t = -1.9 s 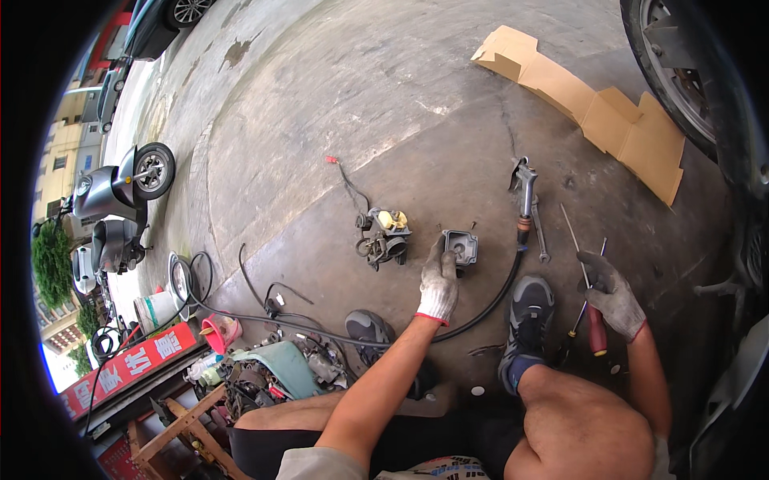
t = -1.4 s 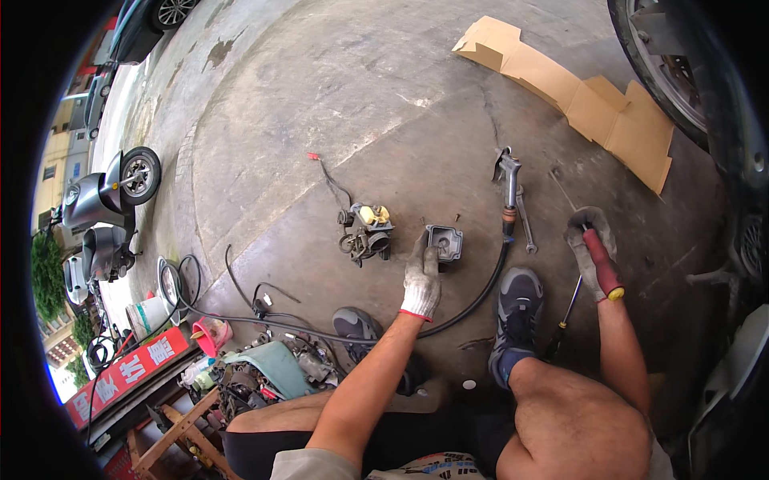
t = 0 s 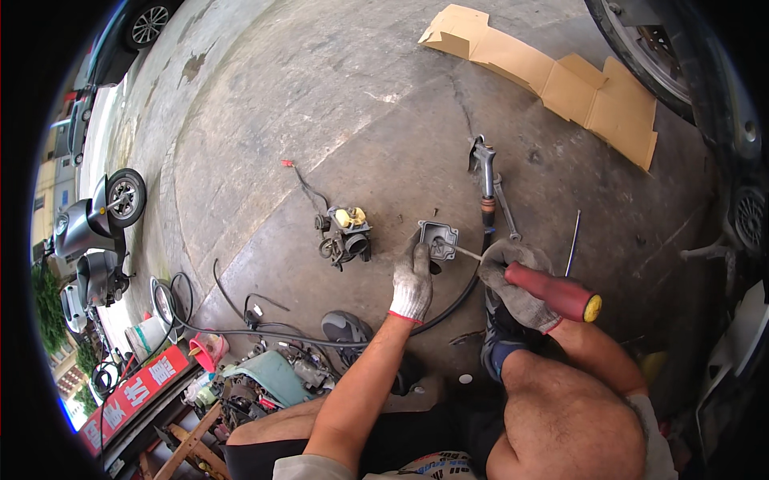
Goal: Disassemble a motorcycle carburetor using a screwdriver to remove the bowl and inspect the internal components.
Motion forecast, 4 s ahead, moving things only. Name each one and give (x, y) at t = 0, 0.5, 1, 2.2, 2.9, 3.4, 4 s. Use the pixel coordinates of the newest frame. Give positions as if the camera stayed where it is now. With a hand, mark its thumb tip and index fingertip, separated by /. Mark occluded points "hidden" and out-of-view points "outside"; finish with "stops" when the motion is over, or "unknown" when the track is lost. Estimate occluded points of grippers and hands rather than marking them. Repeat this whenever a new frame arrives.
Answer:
grey metal carburetor bowl: (439, 241) (450, 244) (443, 247) (454, 245) (435, 236) (420, 224) (403, 168)
red-handled screwdriver: (514, 274) (514, 279) (513, 278) (525, 274) (608, 204) (541, 214) hidden
air blow gun with hose: (485, 170) (485, 170) (485, 170) (485, 170) (485, 170) (485, 170) (462, 159)
left hand: (424, 244)/(424, 230) (432, 246)/(436, 234) (426, 247)/(431, 236) (436, 248)/(436, 234) (418, 238)/(420, 224) (407, 227)/(406, 216) (392, 169)/(391, 165)
right hand: (497, 273)/(491, 269) (491, 279)/(489, 273) (491, 273)/(485, 274) (505, 274)/(497, 273) (602, 189)/(600, 205) (539, 201)/(548, 182) (451, 159)/(453, 149)

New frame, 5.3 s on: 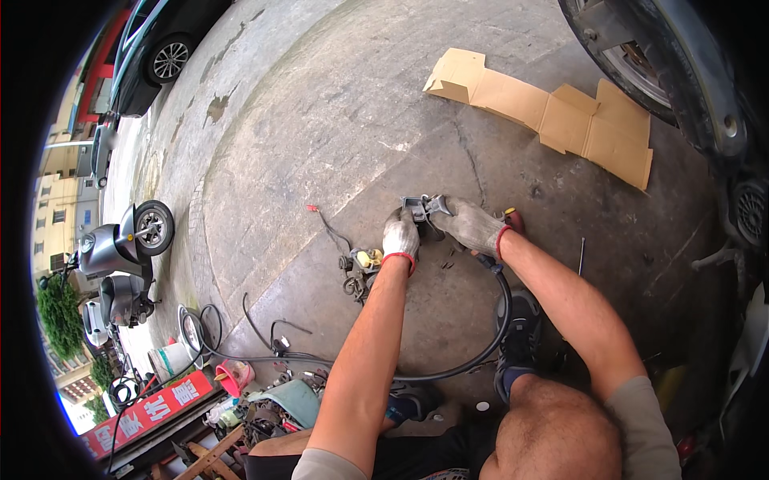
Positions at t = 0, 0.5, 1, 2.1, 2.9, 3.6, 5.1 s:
grey metal carburetor bowl: (416, 209) (421, 210) (444, 234) (556, 189) (557, 197) stops
air blow gun with hose: (447, 214) (480, 205) (493, 221) stops
carburetor body with wire: (362, 274) (362, 274) (362, 274) (362, 274) (366, 277) (401, 280) (399, 286)
yellow plastic float: (370, 258) (370, 258) (370, 258) (370, 258) (369, 264) (401, 279) (399, 287)
left hand: (405, 207)/(408, 208) (408, 208)/(409, 207) (432, 238)/(429, 229) (340, 241)/(326, 232) (374, 288)/(350, 255) (399, 300)/(383, 268) (408, 306)/(393, 280)
right hand: (432, 222)/(436, 218) (466, 211)/(470, 202) (501, 222)/(510, 200) (568, 188)/(567, 185) (566, 201)/(577, 190) (431, 288)/(430, 278) (420, 297)/(418, 288)

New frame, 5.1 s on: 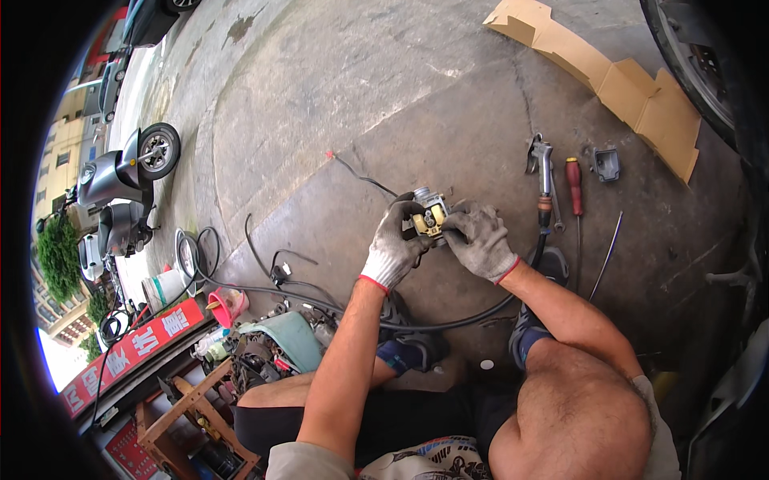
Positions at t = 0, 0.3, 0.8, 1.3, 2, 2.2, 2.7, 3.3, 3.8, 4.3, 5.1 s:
small metal float pin: hidden hidden hidden hidden hidden hidden (449, 227) (466, 204) (644, 114) (632, 160) (636, 158)
flattened cardboard box: (603, 80) (603, 80) (603, 80) (603, 80) (603, 80) (603, 80) (603, 80) (603, 80) (604, 78) (605, 114) (606, 112)
left hand: (434, 242)/(421, 211) (428, 241)/(418, 208) (433, 243)/(421, 210) (430, 242)/(419, 209) (432, 243)/(420, 208) (431, 242)/(420, 208) (420, 232)/(415, 206) (415, 240)/(413, 210) stops
right hand: (448, 235)/(448, 224) (449, 235)/(447, 223) (450, 235)/(446, 224) (449, 231)/(446, 221) (453, 233)/(449, 223) (451, 233)/(447, 222) (452, 233)/(443, 216) (482, 205)/(479, 192) (645, 118)/(644, 117) (635, 165)/(637, 165) (633, 155)/(637, 154)

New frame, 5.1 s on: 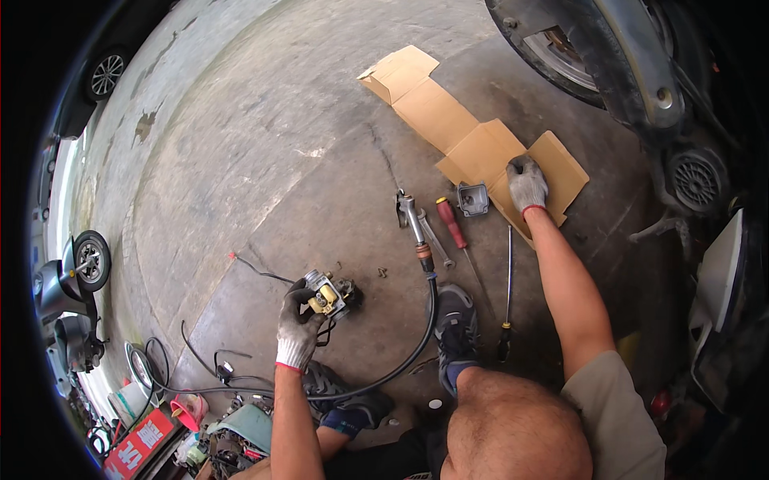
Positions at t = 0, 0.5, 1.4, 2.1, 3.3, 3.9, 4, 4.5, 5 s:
carburetor body with wire: (330, 296) (326, 296) (322, 300) (312, 299) stops
yellow plastic float: (322, 299) (324, 298) (323, 303) (302, 288) (447, 152) (496, 149) stops
left hand: (320, 317)/(312, 293) (323, 315)/(314, 291) (326, 315)/(315, 295) (301, 303)/(304, 284) (366, 250)/(373, 247) (369, 263)/(375, 255) (371, 263)/(377, 256) (292, 267)/(298, 256) (279, 295)/(274, 289)

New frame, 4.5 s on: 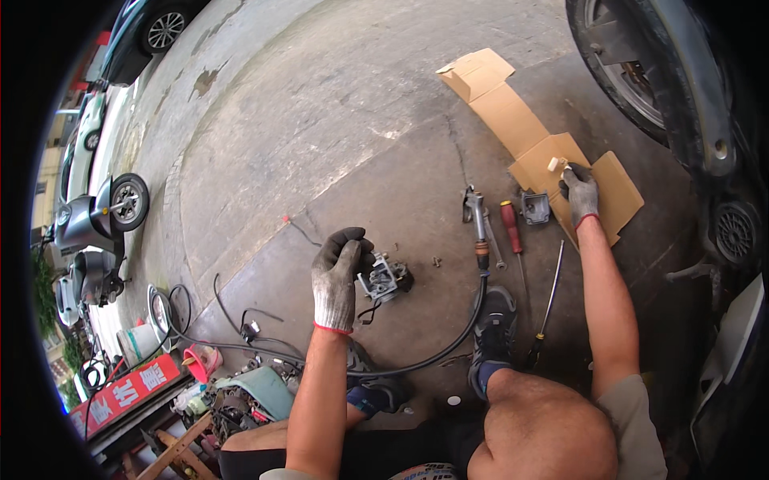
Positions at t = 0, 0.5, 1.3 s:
carburetor body with wire: (386, 281) (386, 281) (361, 287)
left hand: (353, 241)/(360, 232) (327, 266)/(322, 260) (358, 268)/(351, 263)
right hand: (565, 169)/(565, 165) (563, 173)/(568, 166) (517, 224)/(519, 205)

